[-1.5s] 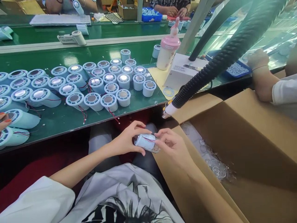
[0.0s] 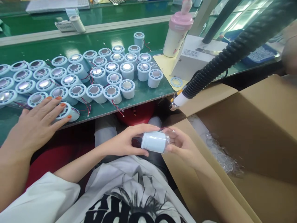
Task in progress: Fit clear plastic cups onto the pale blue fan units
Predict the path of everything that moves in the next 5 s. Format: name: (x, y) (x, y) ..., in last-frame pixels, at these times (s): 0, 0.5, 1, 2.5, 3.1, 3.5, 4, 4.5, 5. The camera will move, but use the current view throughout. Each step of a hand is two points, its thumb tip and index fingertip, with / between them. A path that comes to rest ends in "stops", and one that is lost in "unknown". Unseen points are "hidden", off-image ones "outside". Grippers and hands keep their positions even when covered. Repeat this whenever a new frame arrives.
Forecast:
pale blue fan unit: (154, 142) (153, 142) (153, 143) (163, 120) (150, 139) hidden hidden hidden hidden
clear plastic cup: (159, 142) (159, 143) (158, 143) (162, 121) (151, 140) hidden hidden hidden hidden
pale blue fan unit: (112, 94) (112, 94) (112, 94) (112, 94) (112, 94) (112, 94) (112, 94) (111, 98) (133, 141)
left hand: (149, 157)/(160, 129) (148, 156)/(160, 130) (147, 156)/(159, 131) (156, 128)/(166, 112) (148, 132)/(154, 125) unknown
right hand: (165, 145)/(162, 134) (165, 134)/(160, 136) (162, 127)/(154, 147) (167, 129)/(167, 114) (168, 135)/(161, 127) (196, 109)/(194, 110) unknown

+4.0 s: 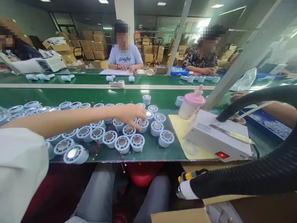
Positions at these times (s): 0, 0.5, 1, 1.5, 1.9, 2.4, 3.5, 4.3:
pale blue fan unit: (123, 144) (123, 149) (125, 222) (140, 214) (146, 221) outside outside outside
clear plastic cup: hidden hidden (155, 215) outside outside outside outside outside
left hand: (140, 128)/(143, 122) (114, 148)/(125, 149) (139, 202)/(137, 210) outside/(152, 206) outside/(157, 205) outside/(156, 209) outside/(154, 221) outside/(153, 212)

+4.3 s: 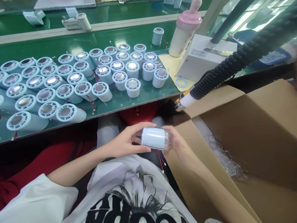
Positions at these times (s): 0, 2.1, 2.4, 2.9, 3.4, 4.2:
pale blue fan unit: (133, 87) (138, 93) (145, 132) (149, 131) (153, 134) (155, 138)
clear plastic cup: hidden (216, 123) (166, 124) (159, 133) (157, 134) (160, 139)
left hand: (152, 152)/(157, 127) (142, 92)/(135, 91) (150, 116)/(152, 125) (154, 146)/(155, 122) (154, 145)/(158, 122) (150, 153)/(160, 125)
right hand: (171, 137)/(157, 134) (211, 129)/(207, 117) (162, 133)/(157, 119) (161, 133)/(163, 140) (160, 146)/(159, 133) (165, 144)/(163, 130)

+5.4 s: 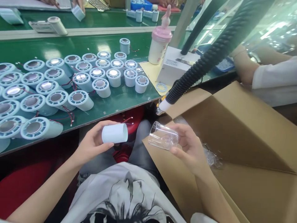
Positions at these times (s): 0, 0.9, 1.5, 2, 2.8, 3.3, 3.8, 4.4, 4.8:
pale blue fan unit: (115, 133) hidden hidden hidden (121, 146) (112, 148) (119, 150) (120, 161) (120, 164)
clear plastic cup: (163, 136) outside hidden hidden hidden hidden hidden hidden hidden
clear plastic cup: hidden hidden hidden hidden (192, 144) (126, 148) (124, 151) (124, 160) (124, 164)

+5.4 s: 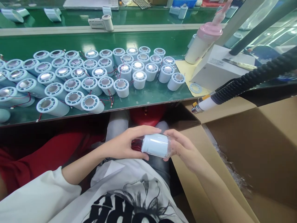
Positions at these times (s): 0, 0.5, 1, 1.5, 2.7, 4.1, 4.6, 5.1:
pale blue fan unit: (155, 146) (155, 146) (155, 141) (158, 141) (181, 125) hidden hidden hidden
clear plastic cup: (160, 146) (160, 147) (159, 142) (161, 142) (183, 126) hidden hidden hidden
pale blue fan unit: (121, 87) (121, 87) (121, 87) (121, 87) (121, 87) (121, 87) (119, 89) (146, 121)
left hand: (147, 161)/(161, 131) (146, 160)/(161, 132) (151, 155)/(158, 129) (150, 158)/(161, 126) (173, 132)/(187, 114) unknown
right hand: (168, 140)/(163, 137) (167, 131)/(159, 142) (169, 149)/(160, 132) (161, 157)/(168, 131) (180, 138)/(188, 122) unknown

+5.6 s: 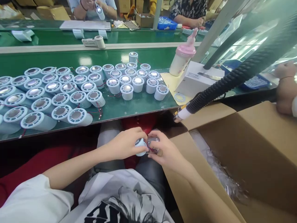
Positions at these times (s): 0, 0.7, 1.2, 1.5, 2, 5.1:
pale blue fan unit: (141, 147) (147, 144) (149, 151) (149, 153) (150, 154) hidden
clear plastic cup: (154, 146) (149, 145) (152, 152) (152, 153) (153, 154) hidden
pale blue fan unit: (127, 92) (127, 92) (127, 92) (127, 92) (127, 92) (132, 104)
left hand: (148, 148)/(147, 144) (147, 154)/(151, 135) (145, 168)/(155, 138) (144, 169)/(155, 139) (143, 168)/(154, 141) (131, 108)/(131, 98)
right hand: (150, 153)/(150, 154) (154, 155)/(153, 144) (156, 163)/(156, 146) (157, 160)/(156, 145) (160, 146)/(157, 146) unknown

